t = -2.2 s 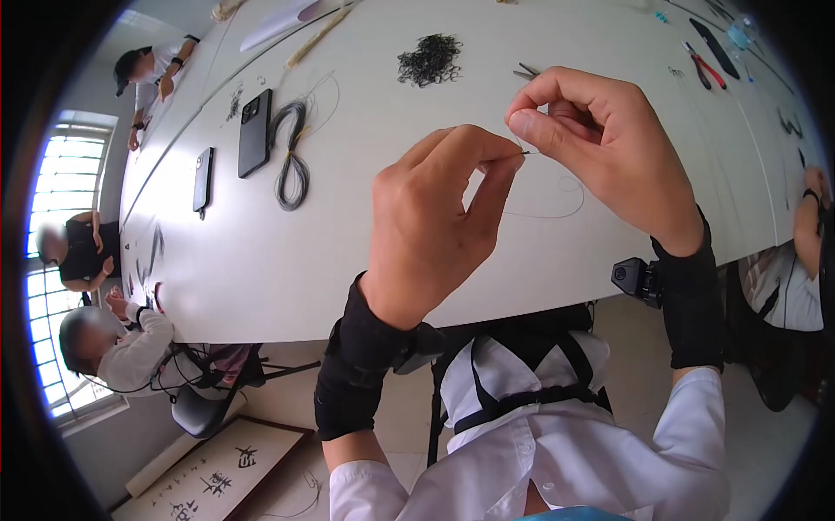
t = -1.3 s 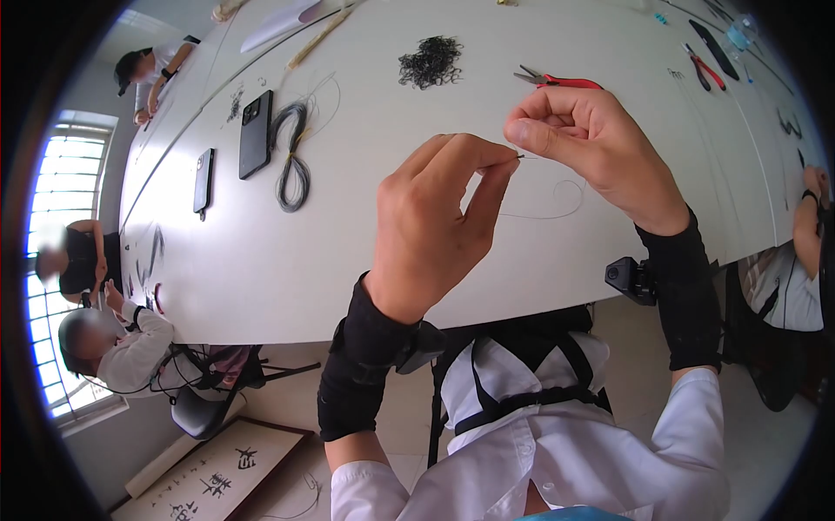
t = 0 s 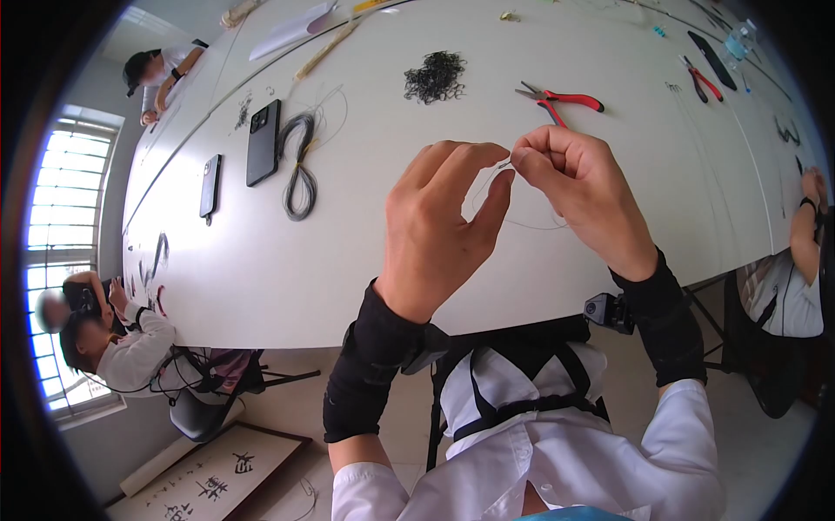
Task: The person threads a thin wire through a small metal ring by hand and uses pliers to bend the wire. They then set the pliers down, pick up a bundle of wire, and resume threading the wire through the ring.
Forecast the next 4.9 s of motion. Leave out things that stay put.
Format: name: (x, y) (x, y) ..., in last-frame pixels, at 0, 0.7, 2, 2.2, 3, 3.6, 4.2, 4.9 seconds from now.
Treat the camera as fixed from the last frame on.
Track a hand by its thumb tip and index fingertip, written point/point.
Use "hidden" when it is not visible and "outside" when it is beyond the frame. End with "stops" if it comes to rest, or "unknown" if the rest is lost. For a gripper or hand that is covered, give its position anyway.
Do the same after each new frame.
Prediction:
small black metal hook ring: (504, 164) (490, 147) (499, 135) (493, 128) (497, 129) (502, 137) (484, 121) (500, 129)
thin wire strand: (538, 228) (519, 232) (537, 203) (541, 207) (540, 205) (535, 209) (517, 203) (545, 211)
left hand: (496, 173)/(497, 159) (480, 158)/(475, 152) (488, 140)/(484, 132) (482, 135)/(479, 128) (484, 136)/(481, 129) (492, 143)/(488, 136) (473, 129)/(470, 127) (488, 139)/(486, 130)
right hand: (517, 153)/(514, 167) (509, 176)/(514, 174) (496, 114)/(500, 119) (497, 121)/(503, 128) (501, 121)/(503, 128) (499, 123)/(505, 126) (494, 138)/(498, 134) (501, 121)/(503, 139)

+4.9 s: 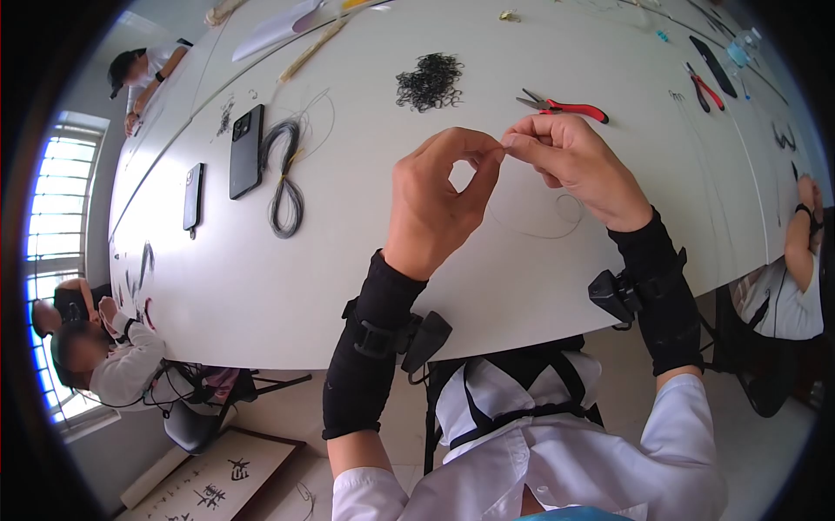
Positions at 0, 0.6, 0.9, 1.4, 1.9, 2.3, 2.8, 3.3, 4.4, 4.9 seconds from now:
red and black flat-nose pliers: (552, 107) (552, 107) (552, 107) (552, 107) (552, 107) (553, 110) (526, 133) (510, 148) (700, 25) hidden
thin wire strand: (551, 237) (505, 162) (479, 126) (487, 131) (522, 199) (526, 174) (522, 170) (514, 185) (555, 75) (626, 73)
left hand: (491, 158)/(490, 148) (471, 135)/(471, 133) (469, 134)/(476, 135) (477, 135)/(484, 139) (456, 131)/(472, 144) (467, 135)/(471, 144) (464, 133)/(468, 142) (460, 131)/(464, 140) (470, 145)/(473, 150) (476, 147)/(479, 155)
right hand: (507, 138)/(507, 156) (500, 157)/(472, 152) (491, 135)/(485, 137) (494, 142)/(491, 152) (498, 155)/(503, 158) (560, 130)/(572, 99) (522, 143)/(539, 139) (507, 159)/(534, 160) (701, 29)/(701, 55) unknown

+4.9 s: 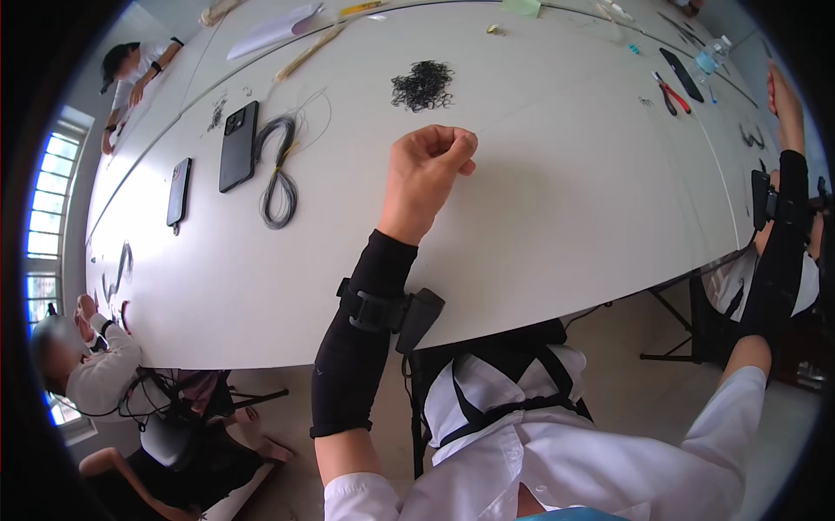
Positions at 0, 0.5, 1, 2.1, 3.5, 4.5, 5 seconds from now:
red and black flat-nose pliers: (771, 76) (712, 73) (513, 151) (502, 137) (517, 123) (502, 152) (500, 153)
small black metal hook ring: hidden hidden hidden hidden (510, 155) (472, 123) (470, 125)
thin wire strand: (600, 78) (548, 132) (588, 119) (583, 117) (603, 116) (576, 118) (575, 119)
left hand: (471, 138)/(472, 147) (459, 124)/(463, 138) (457, 122)/(466, 132) (455, 126)/(465, 134) (499, 162)/(504, 145) (466, 138)/(460, 131) (464, 137)/(458, 130)

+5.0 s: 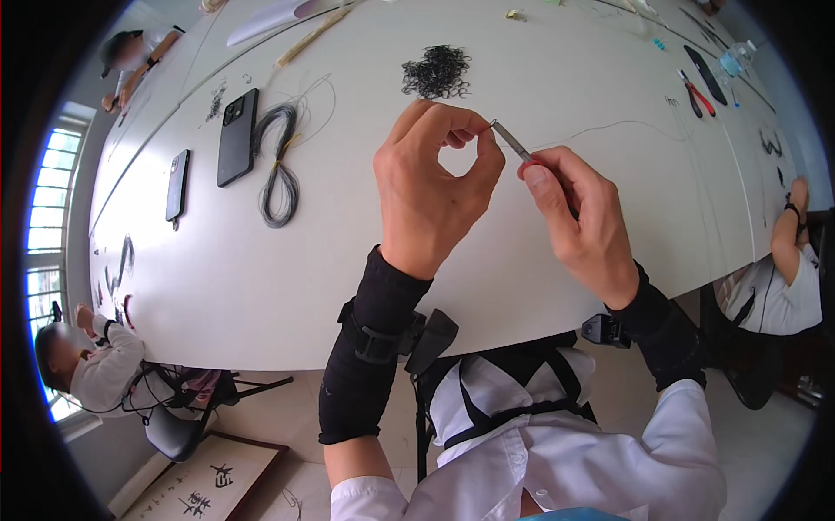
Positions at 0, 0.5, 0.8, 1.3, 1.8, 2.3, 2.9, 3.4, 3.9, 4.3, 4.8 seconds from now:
red and black flat-nose pliers: (528, 160) (564, 116) (572, 110) (570, 113) (552, 110) (555, 109) (552, 113) (558, 110) (548, 120) (539, 129) (536, 127)
small black metal hook ring: (493, 122) (531, 144) (538, 141) (537, 140) (521, 133) (524, 131) (523, 132) (525, 134) (524, 142) (525, 159) (484, 118)
thin wire strand: (613, 124) (640, 122) (642, 120) (640, 121) (621, 116) (621, 114) (623, 113) (626, 114) (625, 116) (627, 117) (617, 119)
left hand: (485, 136)/(479, 128) (511, 147)/(517, 129) (528, 147)/(525, 142) (526, 145)/(532, 142) (514, 141)/(520, 139) (511, 136)/(522, 136) (514, 139)/(523, 137) (513, 137)/(523, 135) (503, 154)/(516, 131) (506, 165)/(515, 150) (471, 133)/(472, 125)
right hand: (532, 171)/(535, 179) (550, 139)/(534, 128) (554, 133)/(543, 122) (553, 134)/(541, 126) (541, 132)/(526, 125) (542, 131)/(527, 121) (546, 130)/(525, 126) (543, 129)/(530, 125) (548, 137)/(524, 138) (543, 146)/(521, 151) (536, 128)/(526, 148)

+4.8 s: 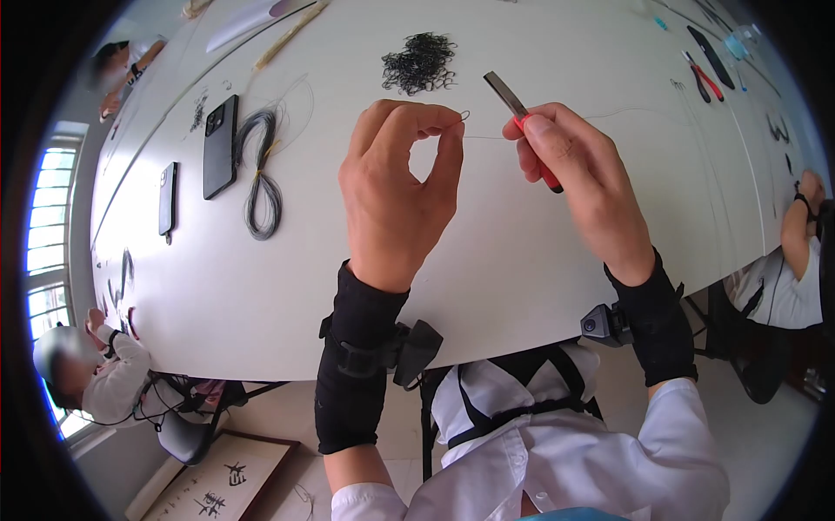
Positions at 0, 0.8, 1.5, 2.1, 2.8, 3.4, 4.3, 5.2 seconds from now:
red and black flat-nose pliers: (524, 122) (490, 144) (529, 108) (543, 108) (540, 113) (544, 120) (542, 203) (542, 203)
small black metal hook ring: (465, 115) (447, 103) (487, 123) (512, 139) (514, 134) (513, 139) hidden (532, 162)
thin wire strand: (620, 111) (605, 111) (616, 109) (624, 108) (624, 109) (634, 114) (659, 119) (651, 119)
left hand: (450, 132)/(450, 124) (437, 126)/(433, 117) (465, 133)/(468, 125) (482, 148)/(479, 132) (513, 147)/(511, 144) (496, 134)/(508, 144) (513, 169)/(528, 171) (514, 160)/(524, 175)
right hand: (524, 125)/(515, 146) (493, 152)/(498, 168) (528, 105)/(507, 127) (534, 129)/(514, 121) (530, 130)/(513, 128) (530, 136)/(525, 131) (544, 167)/(544, 153) (548, 156)/(551, 158)

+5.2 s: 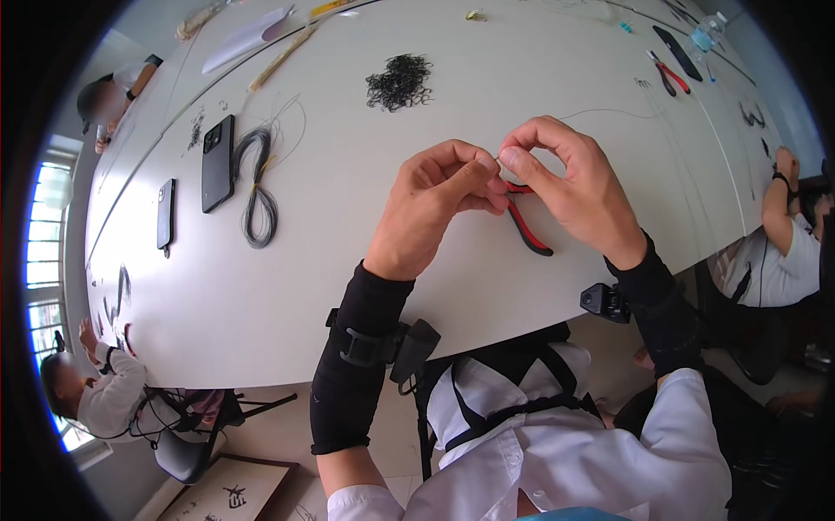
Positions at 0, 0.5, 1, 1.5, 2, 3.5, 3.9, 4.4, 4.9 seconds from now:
small black metal hook ring: (498, 159) (460, 139) hidden hidden hidden hidden hidden hidden hidden
thin wire strand: (600, 109) (617, 111) (628, 132) (698, 201) (731, 248) (711, 177) (701, 159) (688, 140) hidden
left hand: (482, 158)/(492, 171) (448, 143)/(458, 158) (462, 148)/(474, 146) (456, 147)/(467, 145) (457, 152)/(470, 147) (458, 150)/(470, 147) (457, 150)/(470, 149) (445, 144)/(462, 144) (252, 214)/(263, 204)
right hand: (511, 152)/(515, 155) (781, 124)/(774, 143) unknown

